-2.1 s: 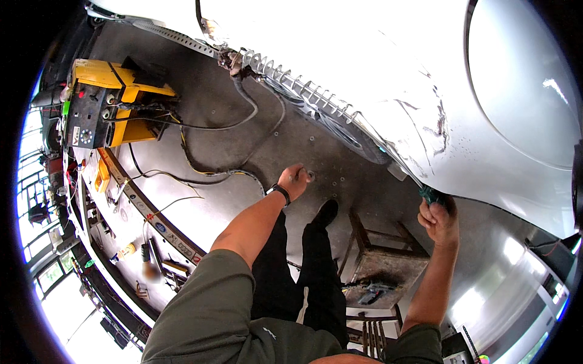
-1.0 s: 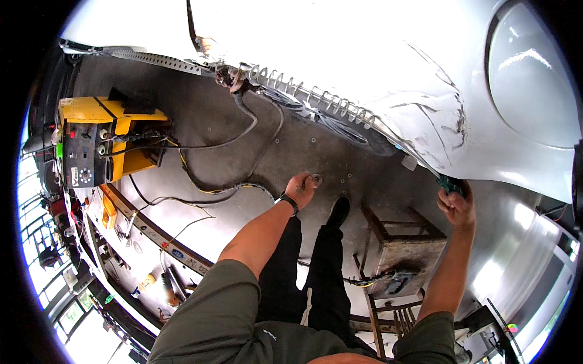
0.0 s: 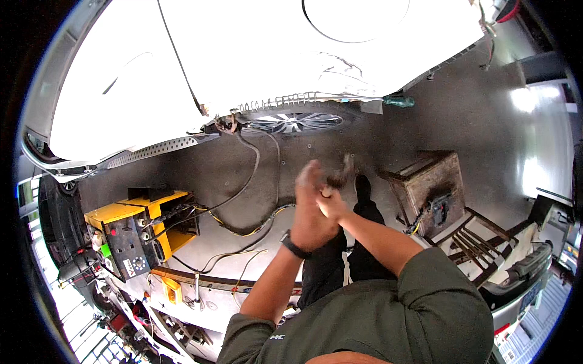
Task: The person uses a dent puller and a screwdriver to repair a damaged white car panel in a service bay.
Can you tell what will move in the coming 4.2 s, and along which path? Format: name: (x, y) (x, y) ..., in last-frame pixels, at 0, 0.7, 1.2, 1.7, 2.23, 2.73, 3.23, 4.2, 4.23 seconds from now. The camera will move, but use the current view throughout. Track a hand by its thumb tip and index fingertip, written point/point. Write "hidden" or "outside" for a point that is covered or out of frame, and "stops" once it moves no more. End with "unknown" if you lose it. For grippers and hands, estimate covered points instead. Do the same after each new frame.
slide hammer dent puller: (332, 185) (313, 207) (316, 227) (307, 247) (313, 242) (315, 290) (300, 234) (321, 206) (322, 206)
left hand: (329, 202)/(315, 176) (330, 282)/(315, 272) (340, 313)/(319, 298) (324, 330)/(320, 328) (323, 354)/(320, 349) (304, 334)/(303, 323) (312, 339)/(305, 334) (343, 299)/(336, 292) (346, 297)/(340, 290)
right hand: (309, 195)/(312, 196) (299, 212)/(311, 224) (302, 257)/(305, 257) (297, 243)/(287, 230) (299, 109)/(297, 118) (287, 281)/(279, 285) (286, 151)/(280, 154) (314, 261)/(315, 260) (317, 259)/(319, 259)

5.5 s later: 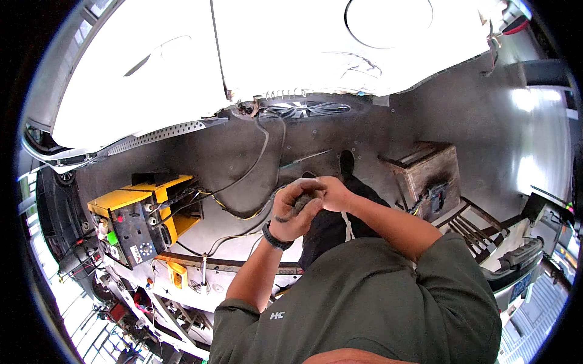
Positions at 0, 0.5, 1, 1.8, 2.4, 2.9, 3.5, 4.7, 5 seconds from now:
small hammer: (302, 200) (291, 202) (289, 213) (310, 201) (302, 205) (307, 201) (292, 201) (285, 211) (283, 212)
left hand: (322, 199)/(324, 185) (288, 205)/(294, 204) (286, 215)/(292, 217) (308, 209)/(312, 210) (301, 212)/(305, 213) (305, 208)/(310, 211) (294, 208)/(299, 209) (288, 215)/(292, 216) (283, 215)/(288, 215)
right hand: (309, 197)/(313, 194) (308, 96)/(307, 110) (304, 93)/(304, 103) (297, 98)/(300, 112) (299, 99)/(295, 116) (293, 102)/(300, 115) (292, 100)/(291, 117) (288, 102)/(301, 110) (288, 99)/(299, 111)

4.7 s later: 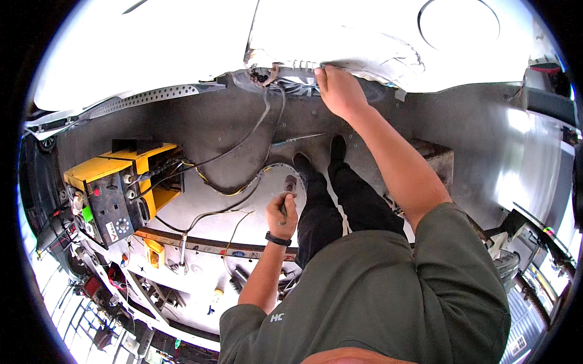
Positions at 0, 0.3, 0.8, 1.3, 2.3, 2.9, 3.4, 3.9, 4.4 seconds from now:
short dark metal hand tool: hidden hidden (321, 77) (317, 73) (310, 67) (309, 70) (314, 73) (316, 74) (341, 137)
right hand: (316, 70)/(326, 82) (315, 68)/(322, 82) (321, 64)/(319, 79) (316, 71)/(318, 82) (307, 66)/(315, 80) (314, 66)/(305, 80) (313, 65)/(310, 77) (315, 65)/(314, 79) (344, 119)/(335, 152)

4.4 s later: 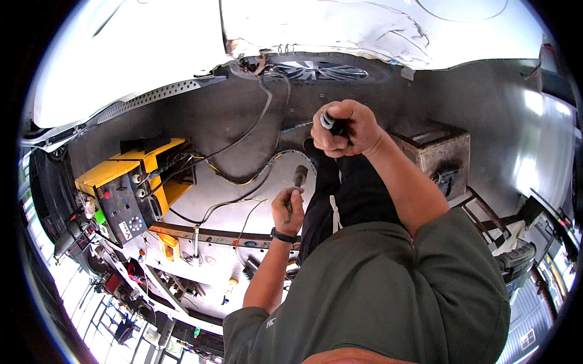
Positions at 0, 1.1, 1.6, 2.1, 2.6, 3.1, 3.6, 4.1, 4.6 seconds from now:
small hammer: (297, 184) (292, 190) (276, 189) (279, 186) (292, 182) (292, 187) (298, 195) (298, 198) (290, 210)
short dark metal hand tool: (334, 125) (293, 48) (294, 52) (294, 53) hidden hidden hidden (303, 61) (288, 48)
left hand: (297, 191)/(301, 191) (284, 195)/(292, 196) (271, 192)/(278, 193) (271, 191)/(278, 191) (280, 186)/(287, 188) (278, 192)/(285, 193) (285, 198)/(293, 200) (290, 204)/(298, 204) (283, 214)/(290, 212)
right hand: (336, 104)/(328, 142) (291, 44)/(308, 74) (294, 45)/(295, 66) (298, 45)/(291, 64) (289, 46)/(286, 67) (288, 47)/(285, 66) (292, 53)/(287, 72) (303, 55)/(294, 65) (279, 50)/(296, 61)

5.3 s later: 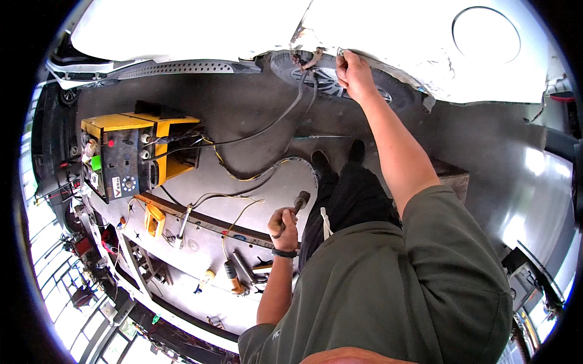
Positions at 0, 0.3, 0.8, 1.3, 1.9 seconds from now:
small hammer: (297, 207) (297, 202) (298, 193) (297, 193) (290, 185)
short dark metal hand tool: (342, 57) (347, 103) (344, 66) (339, 86) (331, 115)
left hand: (286, 210)/(293, 211) (286, 206)/(293, 208) (286, 197)/(293, 200) (286, 195)/(294, 197) (283, 188)/(289, 191)
right hand: (345, 52)/(339, 67) (352, 90)/(338, 101) (342, 52)/(339, 73) (330, 50)/(335, 66) (328, 95)/(318, 115)

